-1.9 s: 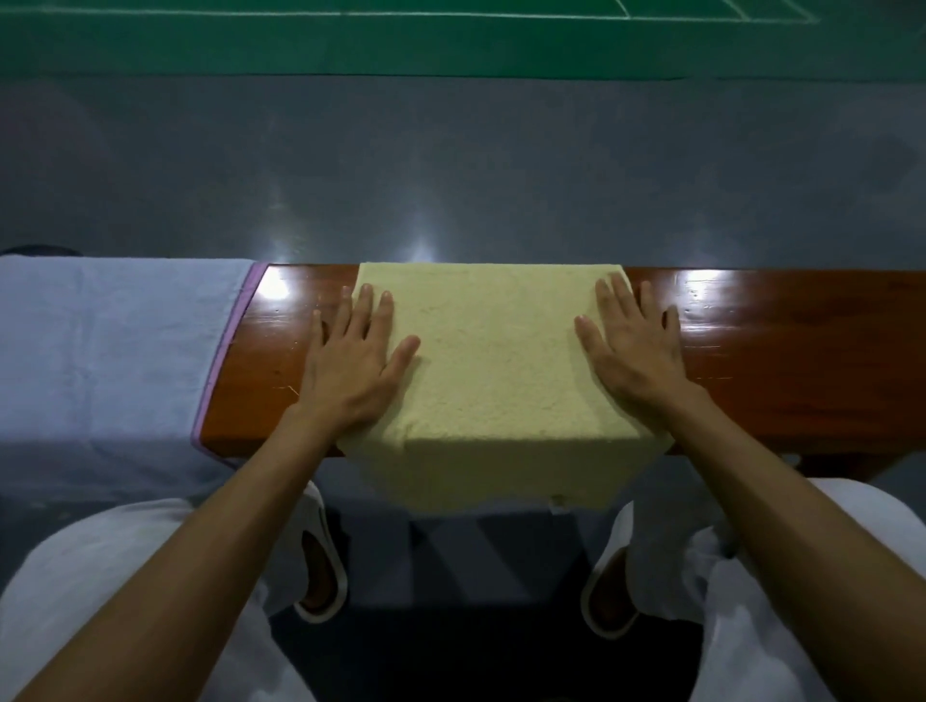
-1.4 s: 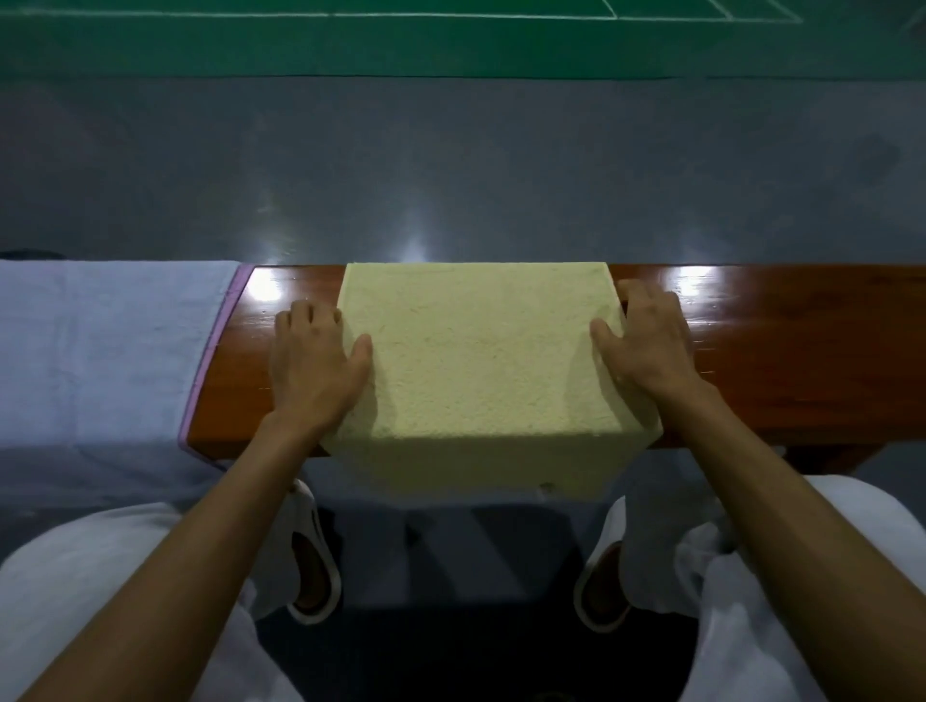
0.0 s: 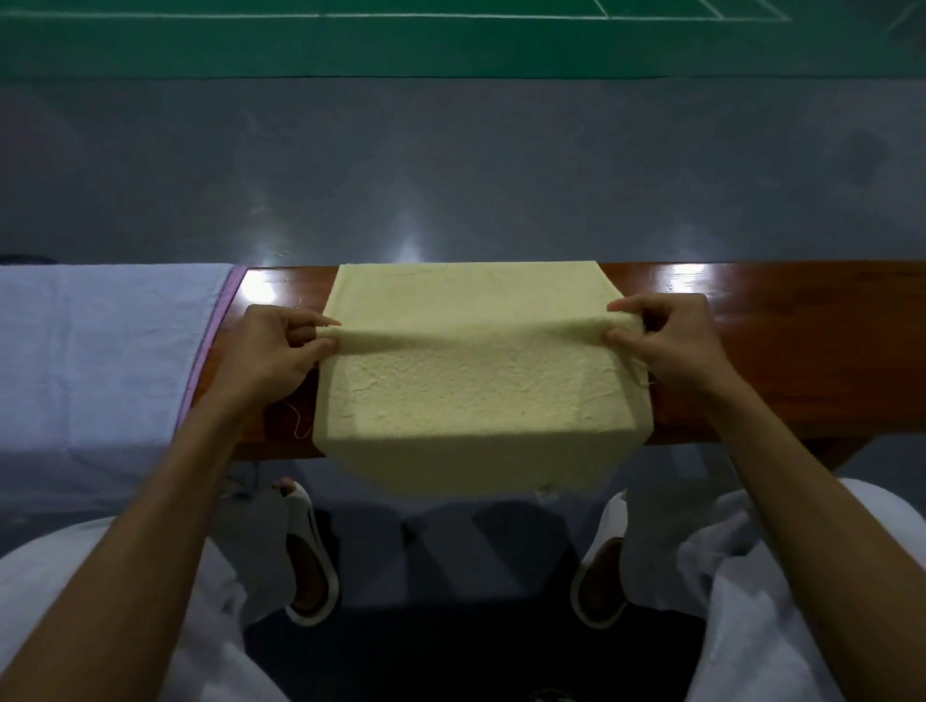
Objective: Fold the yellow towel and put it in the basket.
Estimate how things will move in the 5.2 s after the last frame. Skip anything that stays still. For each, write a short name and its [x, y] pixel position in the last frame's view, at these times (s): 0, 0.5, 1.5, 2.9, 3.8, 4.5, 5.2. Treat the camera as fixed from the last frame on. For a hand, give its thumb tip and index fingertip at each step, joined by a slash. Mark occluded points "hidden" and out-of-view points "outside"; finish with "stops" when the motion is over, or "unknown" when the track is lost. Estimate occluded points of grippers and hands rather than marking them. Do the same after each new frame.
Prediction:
yellow towel: [477, 362] [477, 356] [475, 248] [475, 360] stops
left hand: [334, 336]/[334, 319] [317, 306]/[321, 310] [296, 261]/[310, 254] [456, 335]/[447, 287] [387, 353]/[358, 308] [347, 333]/[328, 340] [344, 325]/[325, 316]
right hand: [606, 335]/[611, 303] [618, 308]/[623, 297] [640, 248]/[642, 239] [454, 348]/[450, 302] [553, 336]/[579, 295] [594, 317]/[616, 322] [596, 320]/[625, 301]

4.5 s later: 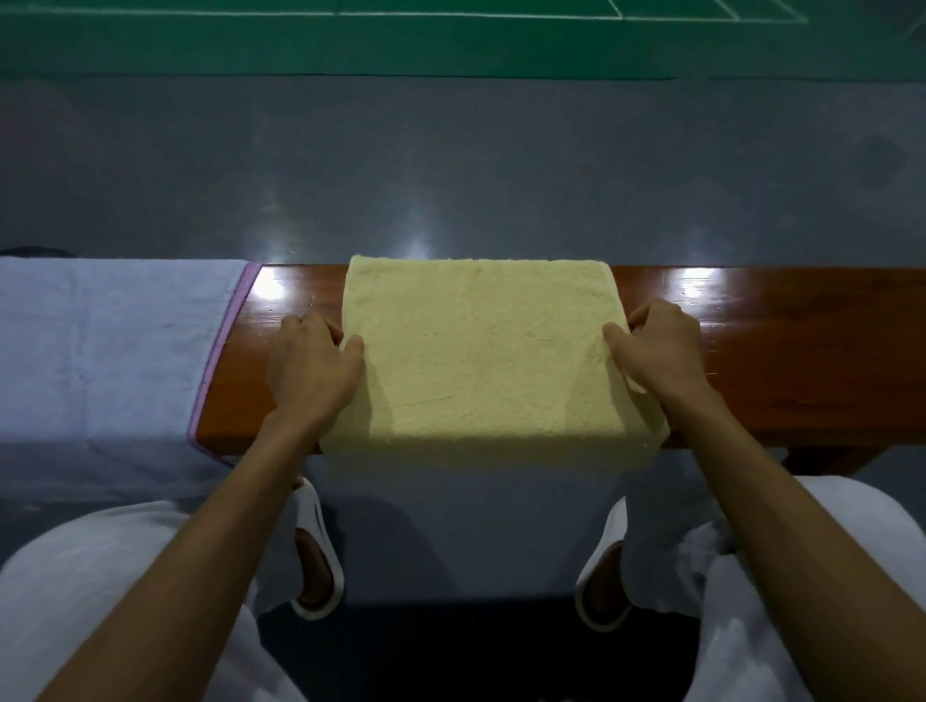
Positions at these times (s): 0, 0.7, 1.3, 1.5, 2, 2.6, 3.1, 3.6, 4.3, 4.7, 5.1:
yellow towel: [488, 362] [488, 361] [488, 360] [488, 360] [489, 358] [495, 358] [493, 288] [481, 344] [484, 358] stops
left hand: [358, 331]/[339, 337] [355, 323]/[337, 313] [364, 336]/[358, 316] [351, 335]/[347, 316] [343, 322]/[337, 308] [330, 278]/[318, 275] [323, 240]/[323, 232] [354, 393]/[333, 385] [373, 321]/[345, 295] [396, 334]/[368, 321] [383, 342]/[376, 317]
right hand: [605, 320]/[627, 325] [607, 323]/[637, 304] [609, 340]/[615, 309] [613, 335]/[622, 307] [625, 317]/[635, 295] [656, 274]/[664, 262] [665, 226]/[677, 211] [617, 387]/[634, 381] [596, 317]/[613, 270] [583, 329]/[590, 313] [588, 320]/[594, 303]

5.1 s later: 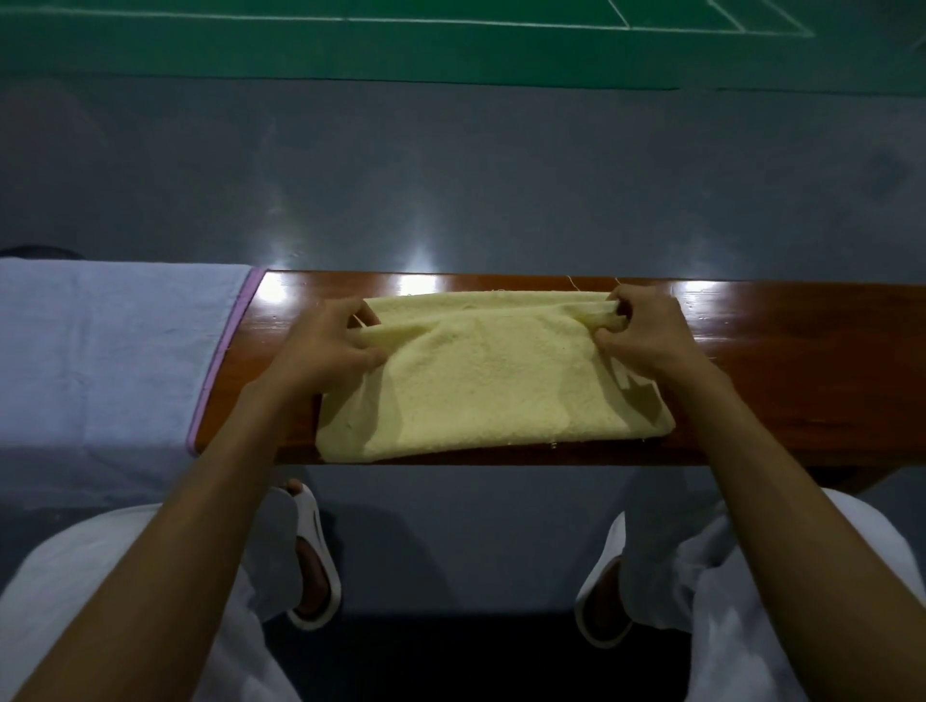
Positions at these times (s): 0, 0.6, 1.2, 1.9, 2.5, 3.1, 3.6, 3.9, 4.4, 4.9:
yellow towel: [492, 373] [489, 362] [488, 363] [488, 363] [489, 362] [546, 366] [472, 362] [474, 367] [466, 368] [466, 368]
left hand: [387, 351]/[381, 326] [376, 313]/[349, 273] [446, 349]/[420, 298] [397, 343]/[360, 300] [464, 358]/[437, 313] [408, 337]/[415, 335] [402, 317]/[425, 348] [420, 344]/[421, 338] [428, 325]/[397, 310] [460, 352]/[426, 303]
right hand: [595, 333]/[602, 316] [617, 306]/[634, 287] [503, 358]/[519, 303] [559, 339]/[585, 293] [601, 338]/[631, 342] [664, 320]/[679, 313] [461, 334]/[471, 279] [520, 337]/[517, 294] [492, 334]/[499, 292] [470, 349]/[497, 296]

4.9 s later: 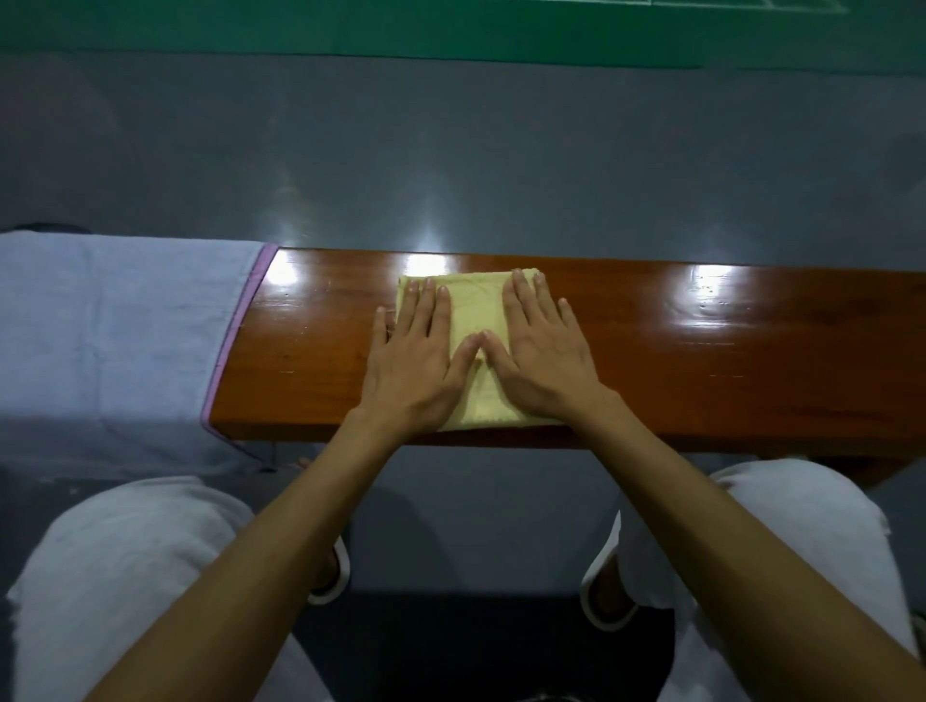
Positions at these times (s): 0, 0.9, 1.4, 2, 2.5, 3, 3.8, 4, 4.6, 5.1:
left hand: [475, 333]/[440, 283] [427, 337]/[418, 290] [435, 440]/[422, 356] [412, 371]/[414, 339] [402, 306]/[399, 339] [484, 368]/[464, 316] [437, 354]/[431, 306] [415, 348]/[411, 301] [406, 342]/[412, 317] [434, 333]/[425, 306]
right hand: [484, 330]/[513, 276] [538, 322]/[555, 276] [518, 431]/[526, 348] [547, 376]/[543, 367] [524, 300]/[540, 325] [520, 305]/[538, 282] [508, 364]/[511, 319] [519, 365]/[520, 318] [524, 338]/[514, 312] [521, 332]/[515, 307]

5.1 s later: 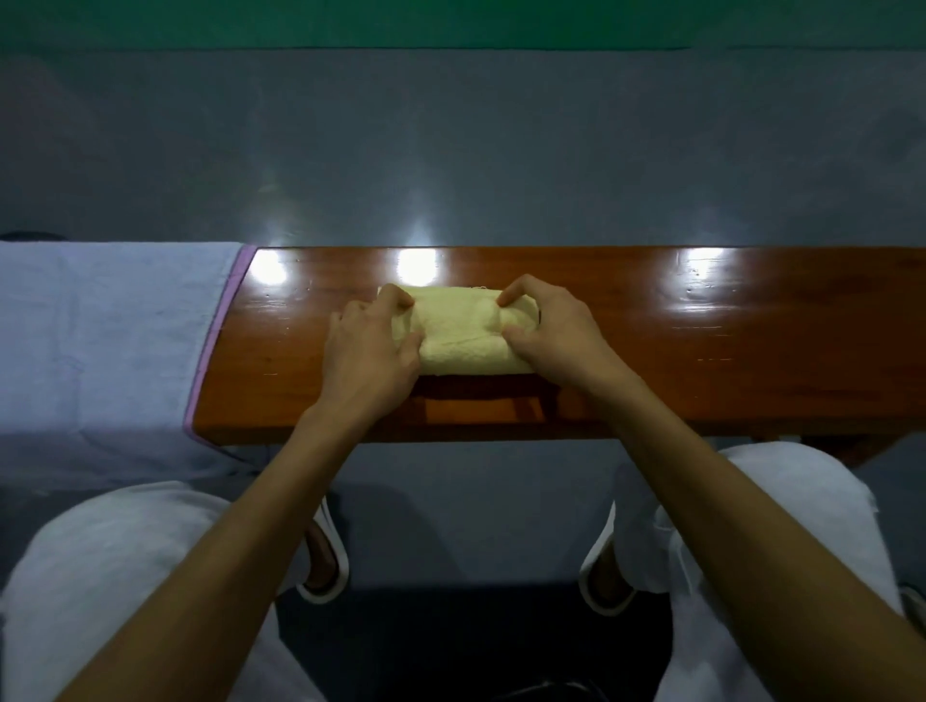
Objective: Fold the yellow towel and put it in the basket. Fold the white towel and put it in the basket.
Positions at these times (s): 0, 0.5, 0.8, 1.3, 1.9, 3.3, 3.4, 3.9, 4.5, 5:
yellow towel: [459, 330] [481, 325] [498, 340] [589, 336] [779, 346] [903, 660] [867, 649] [791, 629] [778, 624] [826, 642]
left hand: [418, 329]/[408, 301] [435, 314]/[432, 294] [458, 327]/[451, 308] [540, 321]/[536, 305] [699, 330]/[736, 310] [862, 659]/[864, 636] [842, 655]/[824, 627] [784, 646]/[753, 616] outside/[799, 652] [838, 656]/[818, 633]
right hand: [506, 324]/[498, 299] [535, 316]/[523, 287] [553, 336]/[541, 302] [652, 325]/[640, 295] [858, 347]/[851, 309] outside [920, 670]/[915, 640] [851, 639]/[848, 607] [839, 654]/[834, 629] [856, 640]/[868, 615]

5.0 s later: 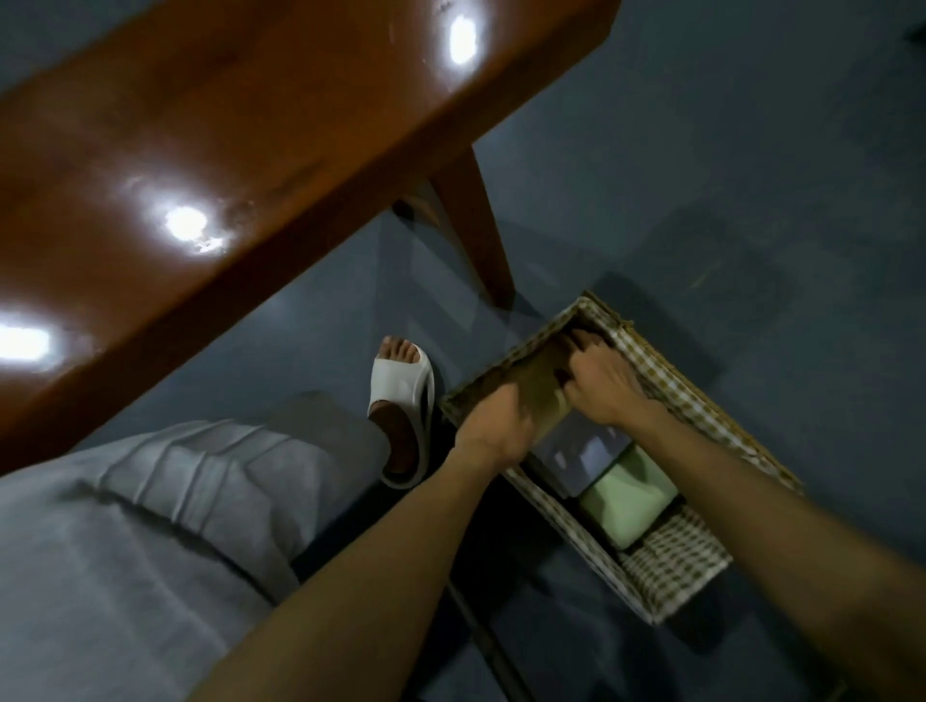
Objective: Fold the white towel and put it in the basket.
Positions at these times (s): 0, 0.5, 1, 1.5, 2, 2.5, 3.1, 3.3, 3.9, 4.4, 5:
left hand: [531, 410]/[522, 395] [418, 288]/[406, 244] outside outside outside outside unknown
right hand: [559, 373]/[565, 341] [456, 267]/[474, 228] [25, 173]/[52, 90] outside outside outside outside outside outside outside outside

